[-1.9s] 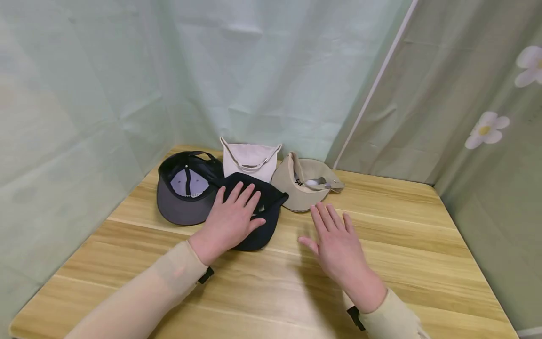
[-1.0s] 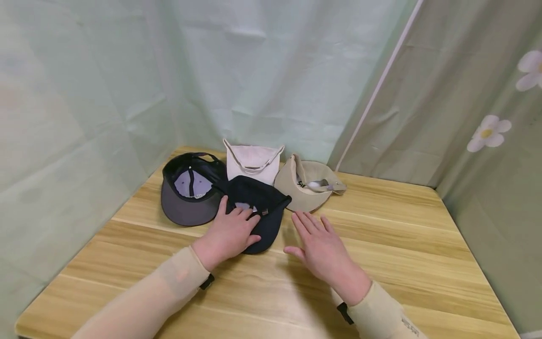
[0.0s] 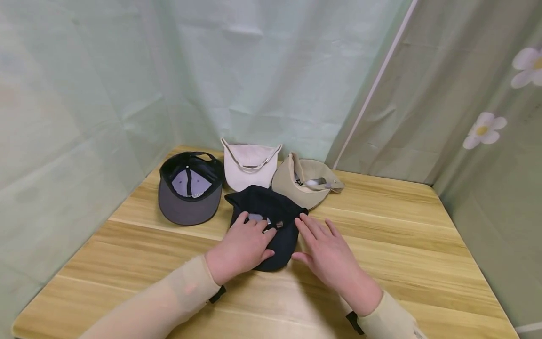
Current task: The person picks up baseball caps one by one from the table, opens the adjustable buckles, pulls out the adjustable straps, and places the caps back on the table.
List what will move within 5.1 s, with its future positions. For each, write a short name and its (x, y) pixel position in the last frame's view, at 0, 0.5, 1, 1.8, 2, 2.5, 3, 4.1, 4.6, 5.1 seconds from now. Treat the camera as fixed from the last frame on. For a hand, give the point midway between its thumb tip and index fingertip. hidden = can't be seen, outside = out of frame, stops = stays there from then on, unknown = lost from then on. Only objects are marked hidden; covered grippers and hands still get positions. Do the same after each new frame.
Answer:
black baseball cap: (266, 225) (270, 228) (275, 232) (282, 238) (283, 237) (293, 238) (296, 239) (291, 243) (290, 245) (287, 247)
left hand: (264, 244) (266, 234) (270, 235) (274, 235) (276, 233) (285, 223) (289, 216) (287, 211) (287, 214) (288, 221)
right hand: (285, 239) (293, 241) (295, 243) (305, 251) (309, 251) (319, 247) (322, 246) (307, 217) stops

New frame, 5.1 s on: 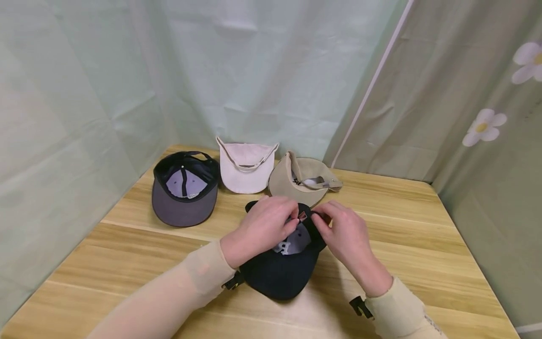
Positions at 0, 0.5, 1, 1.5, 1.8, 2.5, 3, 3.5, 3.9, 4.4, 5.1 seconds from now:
left hand: (286, 222) (292, 224) (294, 224) (294, 221) (289, 220) (287, 219) (285, 218) (282, 211) (284, 211) stops

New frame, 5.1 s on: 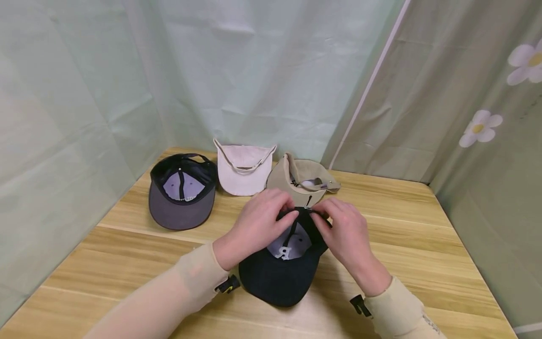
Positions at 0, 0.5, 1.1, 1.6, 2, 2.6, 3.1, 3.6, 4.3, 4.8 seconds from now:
left hand: (285, 213) (285, 215) (286, 214) (284, 215) (282, 215) (276, 212) (260, 194) (243, 186) (244, 192) (254, 204)
right hand: (304, 214) (304, 215) (303, 216) (305, 216) (308, 215) (310, 214) (312, 212) (315, 210) (305, 229) (303, 245)

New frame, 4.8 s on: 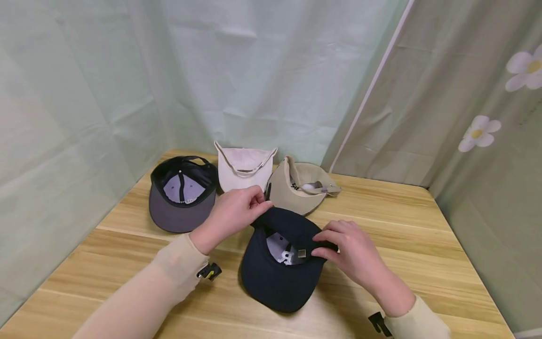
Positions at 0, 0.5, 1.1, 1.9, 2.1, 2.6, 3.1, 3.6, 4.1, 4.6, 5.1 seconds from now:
black baseball cap: (285, 258) (287, 258) (287, 259) (287, 259) (288, 261) (288, 262) (293, 258) (306, 252) (334, 242) (366, 231) (379, 226)
left hand: (256, 207) (258, 210) (252, 219) (251, 236) (250, 241) (250, 241) (251, 241) (256, 243) (254, 239) (257, 228) (264, 204)
right hand: (304, 248) (319, 238) (331, 260) (323, 273) (319, 274) (316, 287) (319, 276) (333, 260) (360, 246) (392, 236) (405, 230)

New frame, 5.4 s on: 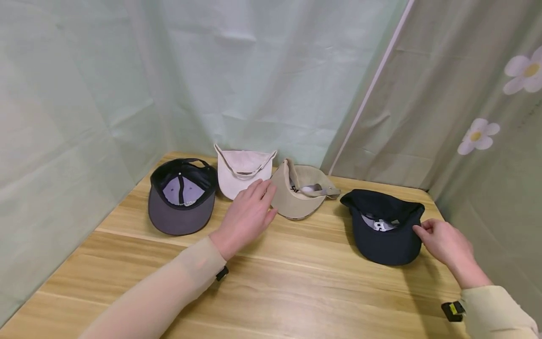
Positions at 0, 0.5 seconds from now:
left hand: (265, 198) (264, 186)

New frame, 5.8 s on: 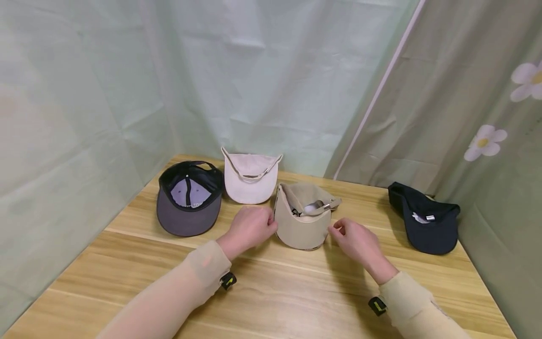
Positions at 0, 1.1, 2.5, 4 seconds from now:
beige baseball cap: (303, 216) (301, 219) (298, 245) (295, 253)
left hand: (260, 226) (257, 231) (278, 227) (273, 239)
right hand: (323, 231) (317, 239) (318, 265) (331, 234)

